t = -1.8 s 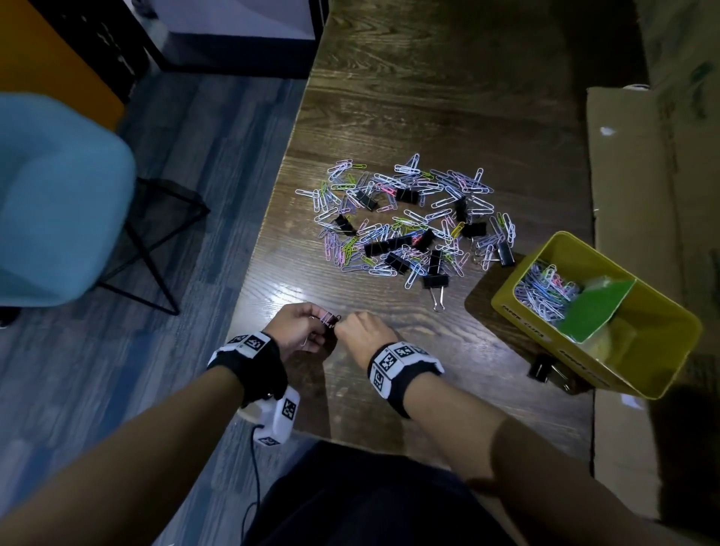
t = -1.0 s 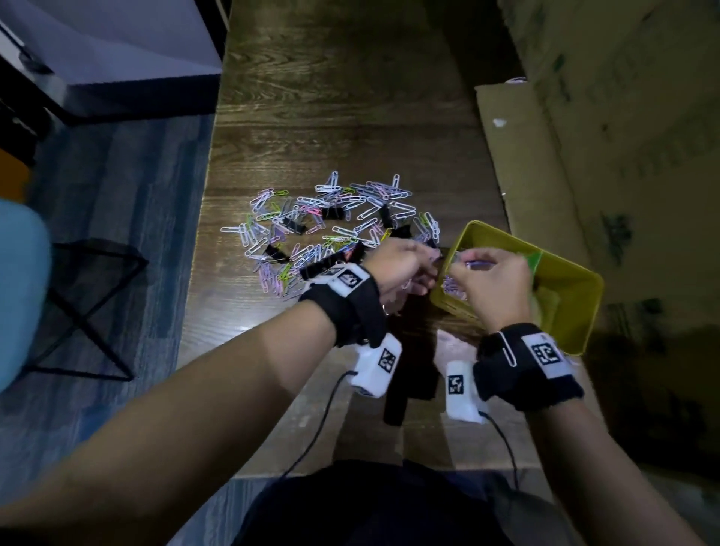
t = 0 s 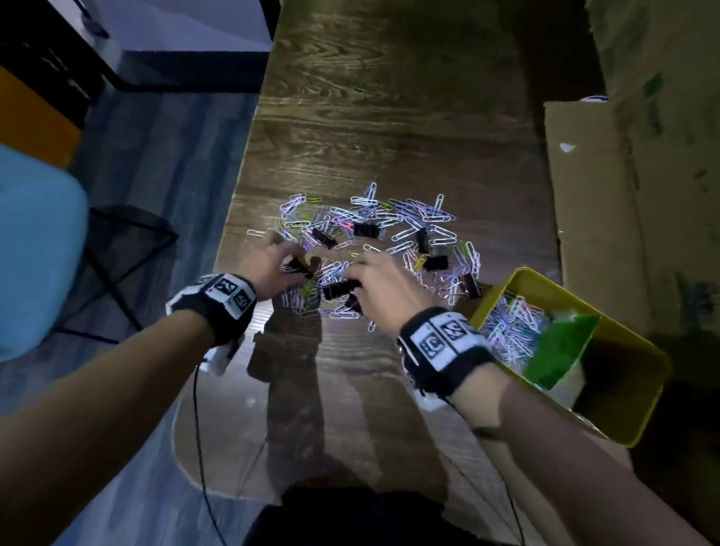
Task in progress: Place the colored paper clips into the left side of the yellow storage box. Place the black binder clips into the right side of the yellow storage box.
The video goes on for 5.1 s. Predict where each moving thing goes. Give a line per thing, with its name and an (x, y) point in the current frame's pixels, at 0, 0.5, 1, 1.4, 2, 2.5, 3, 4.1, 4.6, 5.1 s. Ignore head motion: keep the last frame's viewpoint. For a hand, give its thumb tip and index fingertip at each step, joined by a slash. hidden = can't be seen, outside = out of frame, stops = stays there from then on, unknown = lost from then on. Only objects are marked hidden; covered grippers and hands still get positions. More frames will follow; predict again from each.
black binder clip: (299, 267) (275, 211) (324, 180) (327, 160) stops
black binder clip: (323, 238) (323, 238) (323, 238) (330, 226) (352, 174) stops
bunch of colored paper clips: hidden hidden hidden hidden (320, 284) (334, 288) (319, 312) (324, 350) (327, 340) (379, 318)
left hand: (301, 282)/(299, 256) (273, 219)/(274, 207) (304, 188)/(306, 173) (330, 221)/(325, 220) (314, 226)/(315, 196) (339, 258)/(343, 225) (310, 280)/(314, 246) (317, 356)/(325, 329) (302, 333)/(307, 324) (330, 301)/(340, 289)
right hand: (367, 287)/(344, 274) (337, 278)/(336, 278) (394, 242)/(395, 226) (388, 267)/(378, 257) (345, 317)/(348, 300) (398, 308)/(390, 296) (337, 305)/(339, 268) (321, 363)/(322, 339) (335, 349)/(343, 331) (426, 332)/(435, 312)

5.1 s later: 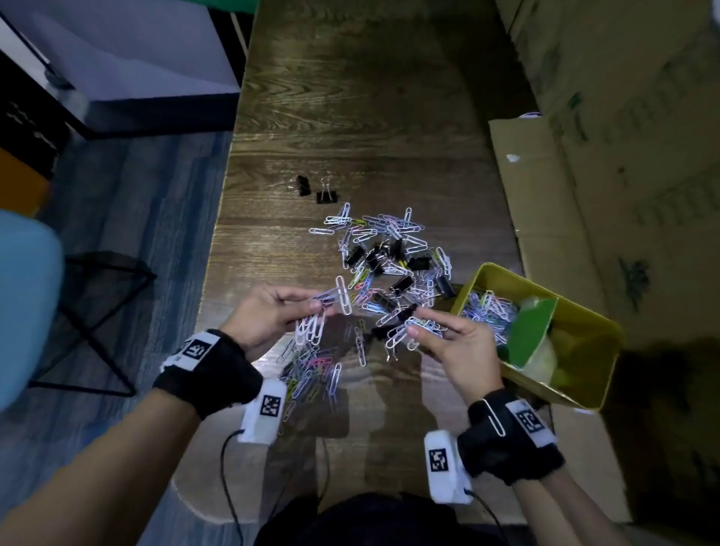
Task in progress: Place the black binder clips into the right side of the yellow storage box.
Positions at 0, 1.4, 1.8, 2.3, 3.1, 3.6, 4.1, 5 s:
bunch of colored paper clips: (366, 321) (502, 312) hidden hidden hidden hidden hidden hidden
bunch of colored paper clips: (309, 374) (321, 381) (309, 371) (323, 361) (318, 356) (432, 317) (525, 306) (487, 320)
left hand: (319, 309)/(327, 298) (332, 347)/(326, 317) (293, 376)/(260, 354) (320, 367)/(319, 344) (287, 354)/(287, 341) (405, 292)/(411, 276) (493, 330)/(498, 320) (331, 378)/(329, 345)
right hand: (409, 328)/(415, 309) (413, 301)/(406, 297) (328, 380)/(348, 322) (344, 373)/(336, 335) (341, 364)/(342, 350) (448, 344)/(452, 325) (526, 302)/(534, 291) (355, 374)/(347, 339)

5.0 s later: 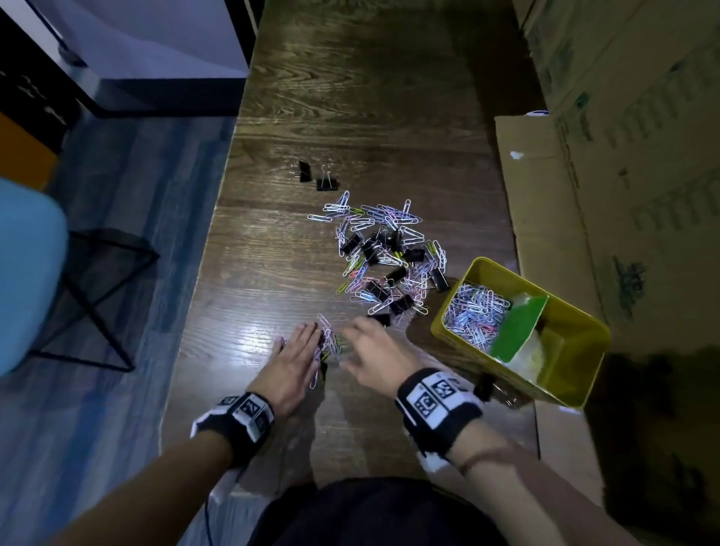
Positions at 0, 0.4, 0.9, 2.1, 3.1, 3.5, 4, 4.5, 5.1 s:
bunch of colored paper clips: (326, 344) (303, 357) (300, 355) (338, 332) (476, 315) (468, 318) hidden hidden hidden
left hand: (318, 362)/(319, 331) (274, 406)/(273, 403) (302, 385)/(304, 328) (313, 333)/(315, 323) (438, 287)/(442, 292) (303, 326)/(314, 316) (285, 382)/(291, 340) (303, 368)/(307, 354) (293, 362)/(299, 357)
right hand: (341, 359)/(335, 324) (316, 393)/(328, 313) (304, 386)/(313, 332) (365, 343)/(361, 322) (485, 305)/(481, 286) (477, 299)/(469, 294) (316, 387)/(339, 327) (319, 372)/(313, 353) (325, 367)/(317, 359)

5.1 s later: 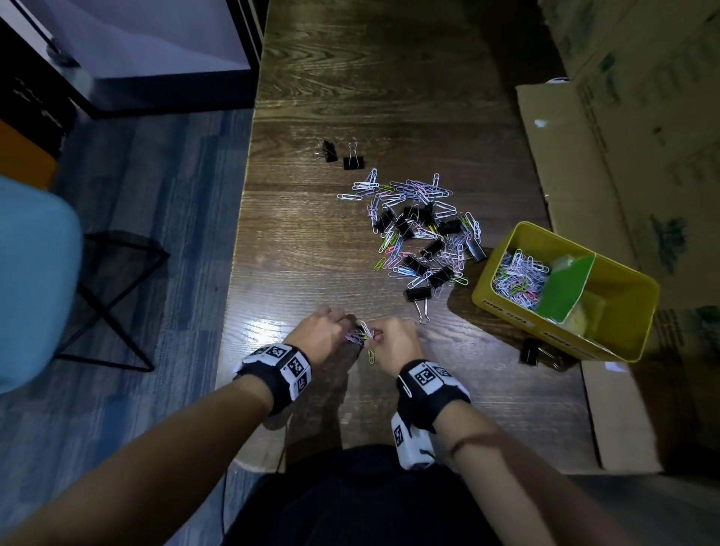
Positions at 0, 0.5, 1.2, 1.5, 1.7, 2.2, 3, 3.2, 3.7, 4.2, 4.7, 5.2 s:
yellow storage box: (567, 292) (567, 292) (567, 292) (567, 292) (567, 292) (567, 292) (567, 292) (567, 292) (567, 292) (567, 292) (567, 287) (582, 227)
bunch of colored paper clips: (361, 335) (375, 316) (570, 247) (537, 257) (530, 292) hidden hidden hidden hidden hidden hidden hidden
bunch of colored paper clips: hidden hidden hidden hidden hidden (358, 338) (335, 329) (327, 333) (335, 325) (530, 251) (534, 270) hidden
left hand: (339, 339)/(343, 335) (342, 321)/(341, 317) (533, 288)/(534, 286) (534, 272)/(534, 273) (481, 249)/(482, 251) (348, 341)/(350, 322) (329, 326)/(335, 320) (321, 330)/(328, 324) (328, 323)/(330, 325) (495, 269)/(504, 263) (477, 240)/(482, 241) (421, 273)/(429, 243)
right hand: (371, 342)/(361, 336) (394, 320)/(403, 300) (563, 244)/(576, 227) (537, 260)/(531, 241) (513, 250)/(507, 236) (382, 352)/(388, 341) (340, 358)/(335, 355) (336, 356)/(332, 353) (340, 353)/(341, 352) (549, 246)/(548, 243) (520, 308)/(516, 295) (538, 249)/(536, 227)

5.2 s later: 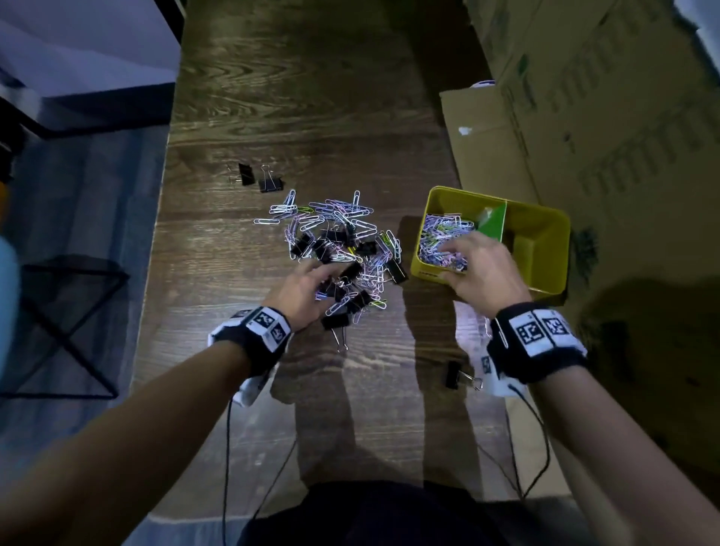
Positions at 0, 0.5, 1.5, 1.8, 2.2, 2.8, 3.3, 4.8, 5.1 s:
black binder clip: (335, 321) (335, 321) (335, 321) (335, 321) (333, 325) (265, 312) stops
black binder clip: (396, 271) (396, 271) (396, 271) (396, 271) (390, 268) hidden hidden hidden (439, 318)
black binder clip: (367, 249) (367, 249) (367, 249) (367, 249) (367, 249) (367, 249) (346, 237) (403, 176) (404, 176)
bunch of black binder clips: hidden (310, 247) (310, 247) (310, 247) (310, 247) (310, 247) (331, 241) (236, 224) (227, 233)
bunch of black binder clips: (358, 302) (354, 302) (475, 328) stops
bunch of black binder clips: (349, 272) (349, 272) (439, 361) (450, 364) hidden hidden hidden hidden (476, 354)
left hand: (332, 301)/(340, 268) (345, 282)/(349, 262) (427, 356)/(424, 355) (435, 361)/(441, 343) (334, 334)/(329, 318) (303, 266)/(286, 241) (337, 246)/(334, 221) (249, 212)/(235, 207) (299, 218)/(289, 194)
right hand: (441, 273)/(439, 249) (354, 308)/(355, 298) (475, 335)/(477, 332) (468, 329)/(469, 312) (394, 300)/(380, 267) (378, 301)/(388, 289) (335, 250)/(346, 219) (356, 219)/(384, 178) (345, 269)/(350, 235)

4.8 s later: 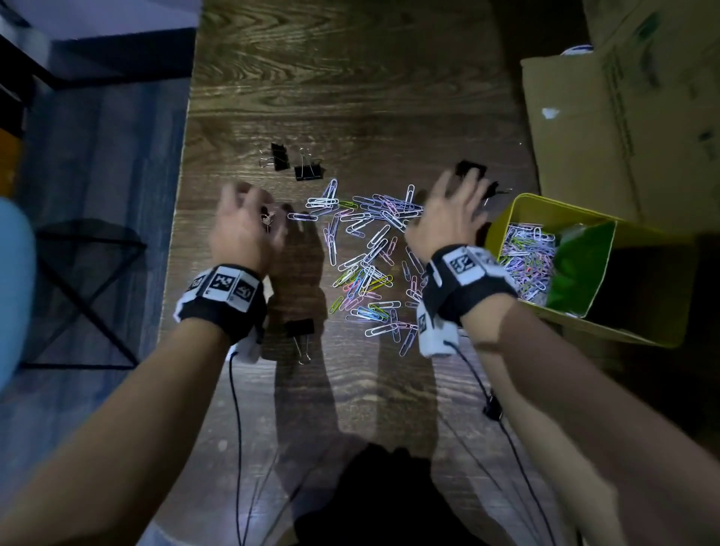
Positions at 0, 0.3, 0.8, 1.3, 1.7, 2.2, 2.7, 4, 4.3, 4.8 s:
bunch of colored paper clips: (369, 265) (374, 264) (387, 267) (403, 275) (409, 294) (388, 301) (402, 337) (391, 359) (396, 344) (575, 275)
left hand: (286, 211)/(269, 204) (342, 216)/(330, 185) (367, 206)/(362, 174) (399, 259)/(393, 221) (426, 249)/(431, 219) (366, 258)/(356, 231) (399, 300)/(388, 265) (373, 350)/(370, 350) (358, 335)/(358, 333) (522, 251)/(524, 239)
right hand: (412, 224)/(450, 175) (395, 285)/(404, 243) (431, 291)/(449, 251) (412, 306)/(436, 266) (434, 335)/(469, 293) (399, 290)/(431, 245) (415, 337)/(431, 297) (411, 363)/(415, 341) (427, 357)/(435, 341) (622, 314)/(645, 285)

